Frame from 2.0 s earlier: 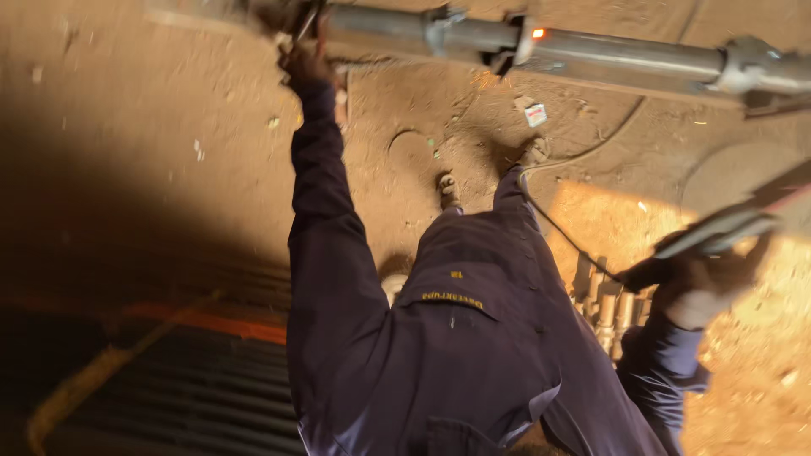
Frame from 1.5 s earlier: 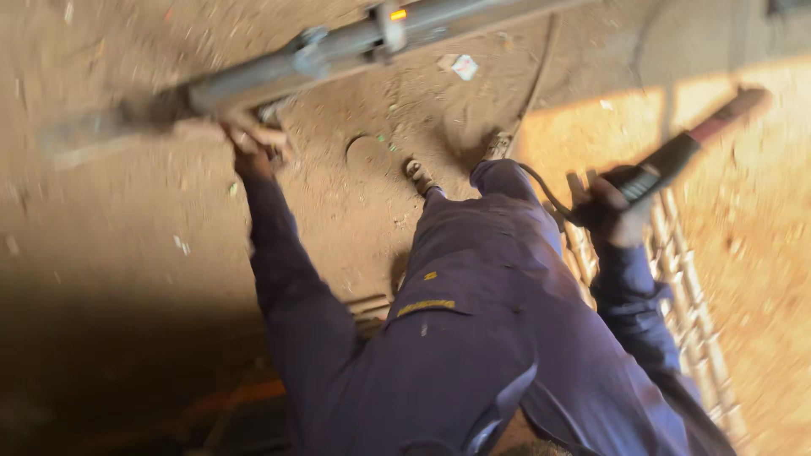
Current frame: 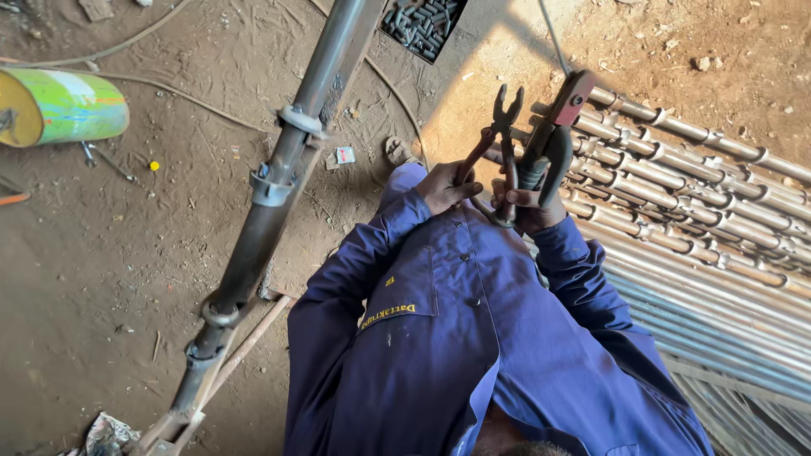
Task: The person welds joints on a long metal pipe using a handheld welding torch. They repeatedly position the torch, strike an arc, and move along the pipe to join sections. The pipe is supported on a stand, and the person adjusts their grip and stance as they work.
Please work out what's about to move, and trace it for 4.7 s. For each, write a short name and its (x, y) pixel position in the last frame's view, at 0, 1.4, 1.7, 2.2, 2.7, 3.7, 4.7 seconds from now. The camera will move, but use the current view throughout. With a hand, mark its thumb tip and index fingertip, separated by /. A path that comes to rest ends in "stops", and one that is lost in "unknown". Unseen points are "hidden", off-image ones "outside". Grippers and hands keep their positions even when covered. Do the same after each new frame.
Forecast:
red and black welding electrode holder: (553, 137) outside outside (580, 5) (490, 65) (285, 315) (302, 385)
red-handled pliers: (498, 136) (543, 29) (533, 40) (531, 60) (451, 105) (251, 395) (185, 393)
left hand: (481, 189)/(471, 188) outside (487, 12)/(496, 8) (484, 43)/(491, 39) (510, 153)/(442, 119) (300, 396)/(251, 426) (194, 416)/(166, 404)
right hand: (509, 199)/(501, 171) (603, 62)/(577, 38) (594, 64)/(565, 47) (590, 75)/(562, 71) (501, 140)/(484, 119) (319, 347)/(306, 305) (322, 421)/(307, 365)

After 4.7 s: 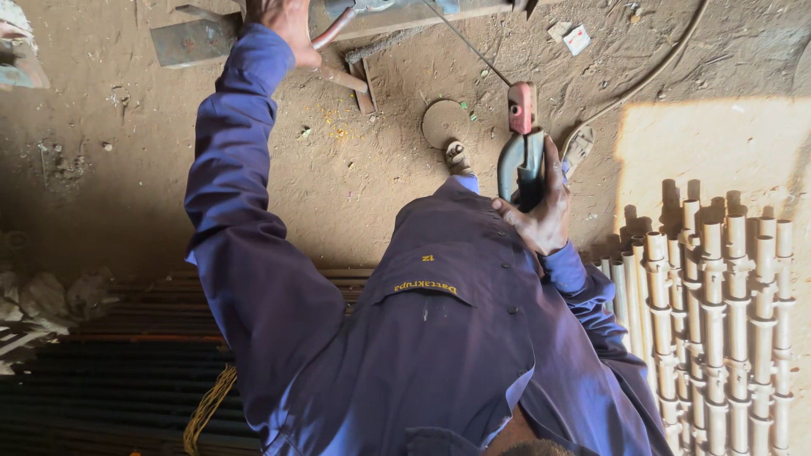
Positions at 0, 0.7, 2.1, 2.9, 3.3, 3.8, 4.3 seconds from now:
red and black welding electrode holder: (523, 149) (499, 148) (494, 144) (488, 145) (490, 145) (480, 138) (482, 136)
red-handled pliers: (337, 23) (329, 24) (328, 23) (327, 25) (340, 20) outside outside
left hand: (313, 55)/(312, 6) (311, 55)/(295, 28) (313, 52)/(299, 30) (317, 53)/(304, 28) (316, 51)/(315, 3) (304, 44)/outside (289, 25)/outside
right hand: (494, 202)/(551, 138) (469, 202)/(529, 138) (466, 196)/(524, 133) (461, 198)/(518, 136) (462, 197)/(520, 133) (457, 195)/(511, 128) (457, 191)/(512, 117)

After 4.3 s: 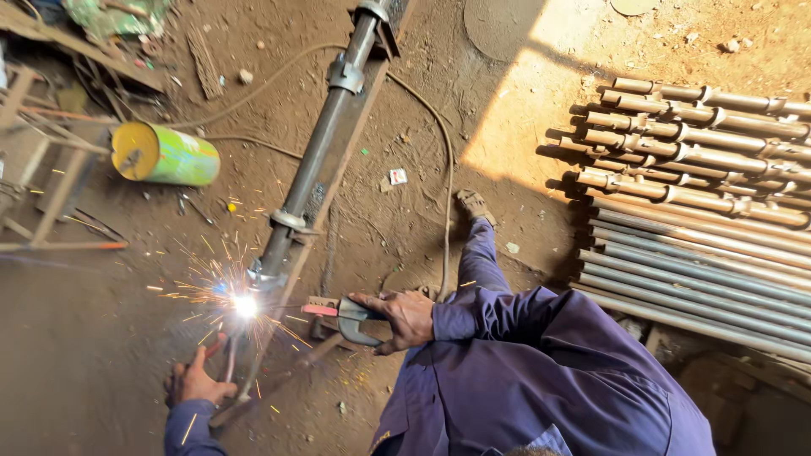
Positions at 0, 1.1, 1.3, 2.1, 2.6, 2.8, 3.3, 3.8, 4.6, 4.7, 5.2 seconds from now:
red and black welding electrode holder: (351, 317) (353, 315) (352, 315) (376, 300) (395, 292) (392, 293) (411, 267) (407, 285) (347, 373) (341, 374) (337, 378)
red-handled pliers: (229, 345) (232, 350) (227, 350) (247, 330) (255, 325) (251, 328) (282, 341) (246, 391) (170, 370) (165, 369) (175, 355)
left hand: (233, 390)/(206, 345) (233, 389)/(204, 343) (232, 388)/(200, 340) (252, 378)/(223, 339) (268, 366)/(239, 329) (272, 357)/(251, 328) (302, 352)/(301, 352) (273, 388)/(265, 393) (199, 379)/(170, 378) (193, 379)/(161, 377) (196, 363)/(188, 362)
right hand: (381, 356)/(352, 290) (379, 356)/(353, 292) (380, 354)/(355, 291) (408, 340)/(380, 283) (417, 330)/(398, 268) (416, 336)/(398, 271) (435, 290)/(423, 254) (428, 310)/(419, 288) (371, 401)/(366, 365) (366, 402)/(362, 366) (359, 400)/(351, 363)

